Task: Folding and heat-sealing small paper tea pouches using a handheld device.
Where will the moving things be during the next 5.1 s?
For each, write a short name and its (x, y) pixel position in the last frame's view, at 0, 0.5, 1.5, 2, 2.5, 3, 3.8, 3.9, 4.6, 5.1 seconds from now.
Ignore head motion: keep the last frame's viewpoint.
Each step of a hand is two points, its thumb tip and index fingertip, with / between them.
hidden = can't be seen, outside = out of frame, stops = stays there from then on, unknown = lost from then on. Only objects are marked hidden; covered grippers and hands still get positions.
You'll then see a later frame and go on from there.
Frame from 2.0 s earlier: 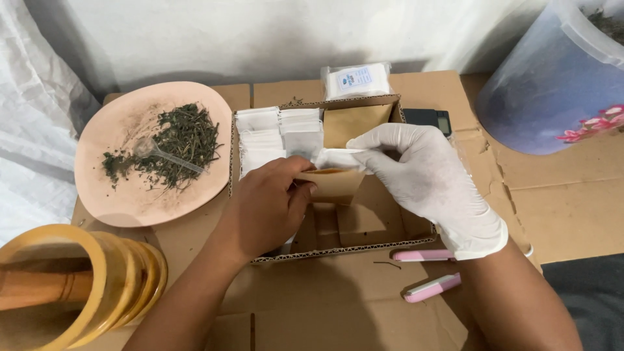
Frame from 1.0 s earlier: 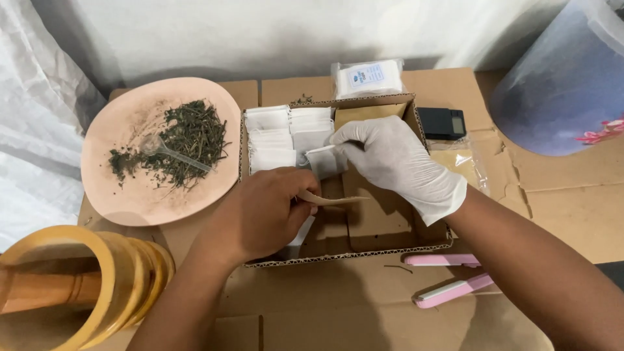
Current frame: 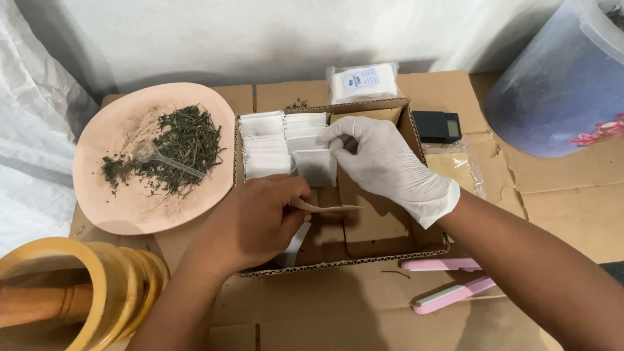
brown kraft paper pouch: (326, 209) (328, 208) (342, 194) (344, 195) (346, 202) (335, 191) (354, 179) (354, 184) (340, 174) (343, 160)
white filled tea bag: (316, 167) (334, 163) (339, 169) (351, 172) (363, 164) (362, 162) (357, 161) (357, 165) (375, 160) (381, 169)
left hand: (301, 211)/(307, 209) (305, 210)/(312, 206) (318, 188)/(323, 195) (327, 192)/(327, 192) (322, 201)/(321, 180) (314, 189)/(309, 179) (410, 213)/(306, 130) (406, 216)/(313, 131) (385, 204)/(282, 140) (372, 204)/(288, 131)
right hand: (335, 150)/(323, 141) (354, 149)/(342, 147) (345, 154)/(342, 153) (354, 171)/(344, 167) (380, 162)/(371, 131) (388, 170)/(367, 169) (368, 179)/(362, 180) (366, 184)/(355, 177) (364, 178)/(367, 197) (380, 169)/(375, 196)

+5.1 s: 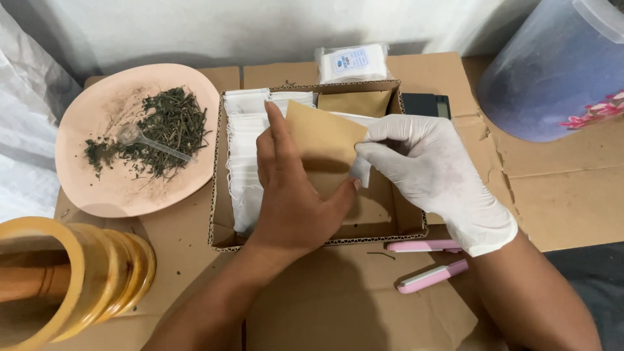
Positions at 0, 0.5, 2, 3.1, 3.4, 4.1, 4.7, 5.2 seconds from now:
brown kraft paper pouch: (324, 138) (331, 170) (332, 182) (341, 176) (341, 179) (348, 208) (346, 204) (338, 186)
white filled tea bag: (361, 146) (362, 153) (367, 168) (376, 182) (376, 184) (385, 208) (381, 203) (375, 194)
left hand: (355, 184)/(269, 109) (317, 175)/(322, 143) (310, 177)/(313, 162) (322, 167)/(345, 143) (309, 167)/(336, 156) (321, 193)/(325, 199) (321, 189)/(327, 196) (314, 179)/(317, 180)
right hand: (361, 147)/(355, 174) (368, 158)/(354, 161) (361, 157)/(339, 146) (348, 152)/(359, 168) (348, 152)/(353, 164) (347, 178)/(350, 195) (347, 172)/(354, 189) (337, 163)/(342, 177)

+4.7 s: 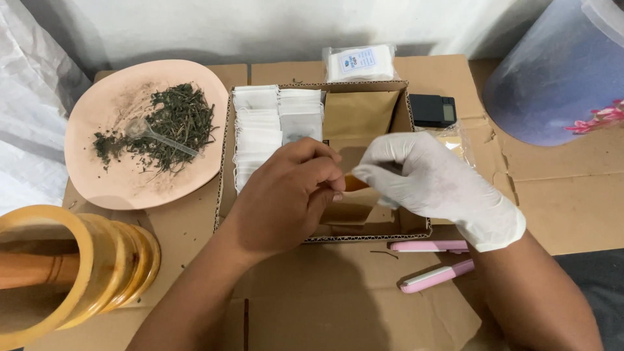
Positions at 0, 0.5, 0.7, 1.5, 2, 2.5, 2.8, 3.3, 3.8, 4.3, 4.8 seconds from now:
brown kraft paper pouch: (353, 202) (345, 183) (350, 191) (344, 164) (345, 184) (343, 179) (345, 175) (337, 167) (331, 167) (336, 162) (330, 162)
white filled tea bag: (388, 202) (383, 193) (380, 189) (371, 172) (371, 189) (377, 192) (378, 188) (375, 186) (372, 188) (369, 179) (368, 180)
left hand: (329, 186)/(334, 193) (321, 177)/(324, 178) (334, 195)/(335, 193) (366, 180)/(335, 159) (369, 197)/(343, 169) (365, 194)/(339, 169) (361, 186)/(340, 171) (352, 194)/(330, 142) (354, 186)/(315, 130) (358, 179)/(319, 124) (353, 177)/(305, 121)
right hand: (355, 170)/(361, 187) (346, 161)/(350, 175) (347, 164)/(355, 182) (360, 140)/(369, 169) (340, 150)/(349, 177) (357, 162)/(358, 189) (367, 161)/(372, 181) (352, 148)/(370, 171) (345, 154)/(348, 177) (345, 147)/(352, 168) (351, 150)/(357, 171)

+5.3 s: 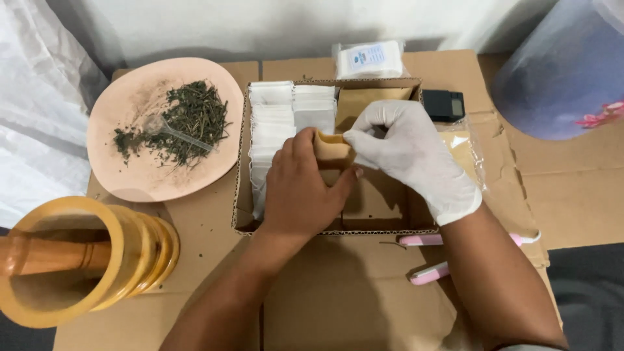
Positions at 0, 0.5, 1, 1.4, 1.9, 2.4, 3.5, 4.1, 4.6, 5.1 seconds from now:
brown kraft paper pouch: (332, 153) (339, 149) (337, 146) (329, 148) (334, 148) (349, 150) (354, 152) (359, 152) (358, 159) (359, 157)
white filled tea bag: (366, 161) (368, 162) (367, 161) (366, 160) (364, 159) (378, 163) (383, 163) stops
left hand: (355, 170)/(316, 134) (359, 163)/(324, 139) (360, 170)/(324, 141) (359, 168)/(305, 133) (361, 175)/(313, 133) (344, 160)/(343, 128) (342, 161)/(340, 130) (348, 166)/(351, 136) (342, 159)/(336, 156) (343, 156)/(345, 150)
right hand: (349, 135)/(355, 150) (359, 130)/(363, 154) (347, 125)/(346, 133) (347, 129)/(336, 137) (358, 140)/(350, 158) (362, 134)/(370, 154) (357, 127)/(354, 148) (362, 128)/(385, 149) (360, 135)/(386, 151) (362, 126)/(372, 148)

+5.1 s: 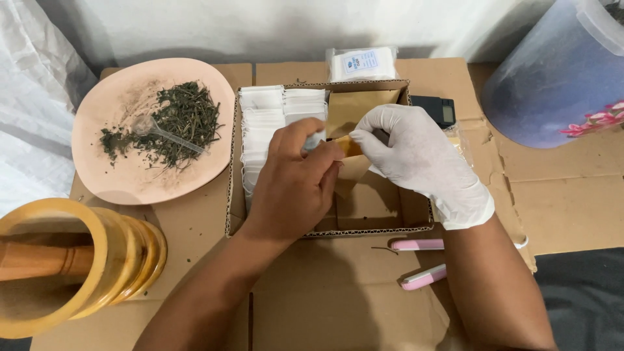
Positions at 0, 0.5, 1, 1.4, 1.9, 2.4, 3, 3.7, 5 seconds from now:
brown kraft paper pouch: (352, 162) (353, 161) (362, 156) (365, 157) (365, 161) (365, 161) (360, 162) (351, 162) (344, 160)
white filled tea bag: (377, 171) (382, 169) (387, 167) (391, 99) (372, 108) (364, 106) (361, 103) (350, 114) (344, 118)
left hand: (335, 160)/(338, 154) (344, 167)/(342, 158) (341, 159)/(350, 149) (345, 165)/(351, 141) (343, 167)/(348, 135) (347, 172)/(352, 139) (347, 177)/(350, 139) (345, 177)/(345, 132) (331, 168)/(330, 126)
right hand: (355, 130)/(364, 152) (361, 135)/(361, 150) (366, 135)/(364, 146) (397, 106)/(396, 71) (380, 116)/(378, 88) (369, 117)/(365, 84) (370, 118)/(365, 78) (355, 130)/(345, 103) (347, 133)/(339, 101)

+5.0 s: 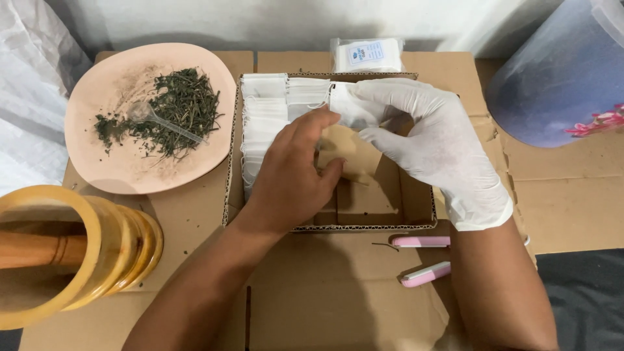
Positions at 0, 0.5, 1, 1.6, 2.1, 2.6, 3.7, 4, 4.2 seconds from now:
white filled tea bag: (353, 108) (352, 114) (355, 119) (352, 120) (353, 122) (354, 116) (352, 124) stops
left hand: (336, 161)/(337, 117) (322, 143)/(311, 111) (321, 140)/(317, 120) (322, 139)/(315, 117) (322, 140)/(312, 117) (322, 135)/(308, 118) (319, 134)/(308, 117) (319, 141)/(312, 121) (318, 139)/(313, 120)
right hand: (356, 124)/(348, 91) (361, 129)/(356, 99) (370, 112)/(363, 90) (372, 112)/(361, 101) (368, 112)/(367, 111) (373, 132)/(359, 128) (362, 121)/(355, 118) (365, 126)/(356, 126) (362, 125)/(354, 125)

